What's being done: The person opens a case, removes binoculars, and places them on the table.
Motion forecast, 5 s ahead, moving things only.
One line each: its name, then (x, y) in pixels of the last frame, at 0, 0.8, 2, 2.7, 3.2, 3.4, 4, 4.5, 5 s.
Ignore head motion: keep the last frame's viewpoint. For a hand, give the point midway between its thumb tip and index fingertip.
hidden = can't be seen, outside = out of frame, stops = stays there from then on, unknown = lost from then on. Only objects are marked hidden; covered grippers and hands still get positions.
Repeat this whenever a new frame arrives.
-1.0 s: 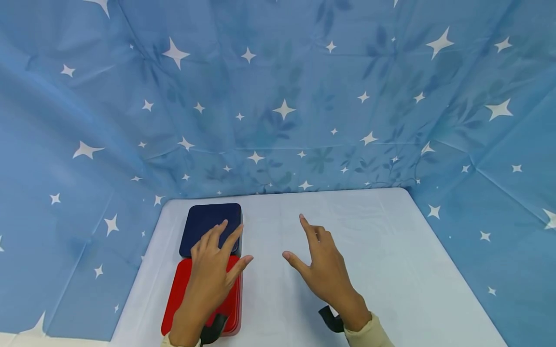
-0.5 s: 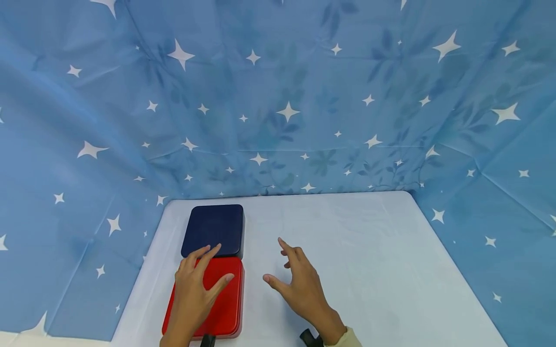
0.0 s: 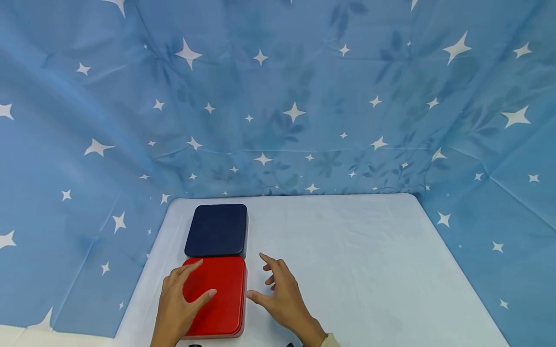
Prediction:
red square tin lid: (210, 295) (207, 295) (208, 292) (242, 283) (263, 283) (272, 283) (292, 287) (294, 293) (294, 294)
left hand: (212, 277) (193, 294) (192, 294) (225, 283) (247, 282) (257, 282) (277, 289) (281, 295) (281, 296)
right hand: (256, 274) (242, 291) (244, 290) (277, 283) (299, 284) (308, 286) (327, 290) (330, 297) (329, 298)

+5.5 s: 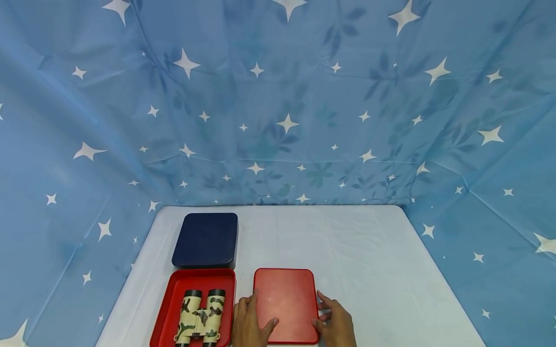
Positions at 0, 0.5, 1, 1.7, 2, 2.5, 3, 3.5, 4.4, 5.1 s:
left hand: (272, 307) (272, 309) (274, 305) (257, 294) (243, 295) (220, 295) (205, 303) (199, 313) (197, 318) (200, 322)
right hand: (320, 309) (320, 311) (321, 302) (302, 290) (285, 288) (251, 288) (227, 295) (213, 305) (208, 313) (207, 320)

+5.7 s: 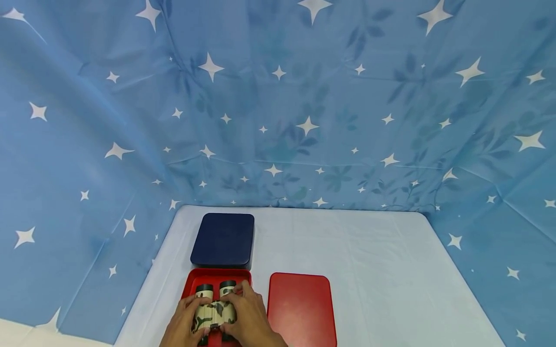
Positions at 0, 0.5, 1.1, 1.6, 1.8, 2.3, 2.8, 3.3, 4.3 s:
camouflage binoculars: (215, 313) (214, 307) (227, 300) (246, 295) (255, 294) (270, 293) (287, 296) (303, 298) (331, 303)
left hand: (215, 319) (213, 312) (227, 304) (245, 298) (254, 298) (270, 296) (286, 299) (301, 300) (331, 305)
right hand: (222, 316) (222, 309) (237, 302) (255, 298) (264, 298) (280, 298) (297, 300) (312, 304) (342, 309)

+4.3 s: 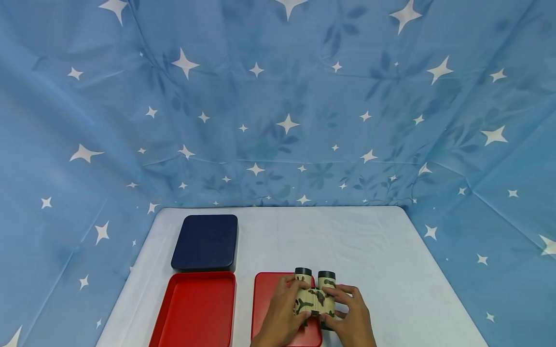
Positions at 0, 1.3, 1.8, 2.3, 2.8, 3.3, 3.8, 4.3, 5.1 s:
camouflage binoculars: (314, 300) (344, 305) (352, 307) stops
left hand: (315, 301) (346, 308) (355, 310) (358, 310) (357, 308) (343, 299) (319, 291) (294, 280) (261, 263)
right hand: (326, 304) (357, 311) (365, 312) (367, 312) (365, 308) (347, 294) (328, 284) (303, 281) (271, 262)

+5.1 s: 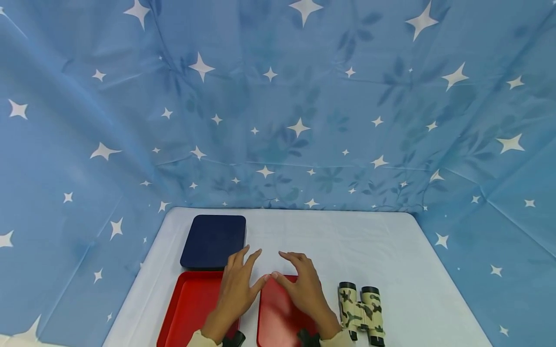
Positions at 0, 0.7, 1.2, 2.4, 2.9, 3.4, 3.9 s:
navy blue square tin lid: (214, 241) (214, 241) (214, 241) (216, 241) (216, 240) (219, 234) (233, 229)
left hand: (269, 264) (235, 251) (217, 245) (204, 246) (203, 246) (206, 241) (221, 236)
right hand: (279, 264) (257, 252) (247, 247) (238, 244) (239, 246) (243, 241) (258, 237)

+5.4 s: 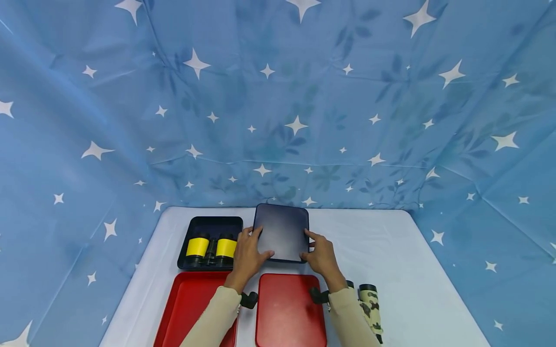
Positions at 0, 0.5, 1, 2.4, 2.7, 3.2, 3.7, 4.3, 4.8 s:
navy blue square tin lid: (281, 232) (285, 237) (286, 241) stops
left hand: (272, 240) (278, 244) (278, 247) (275, 243) (270, 239) (256, 238) (233, 238) (210, 242) (206, 246)
right hand: (307, 243) (311, 247) (311, 250) (305, 241) (292, 232) (268, 230) (249, 231) (230, 238) (223, 245)

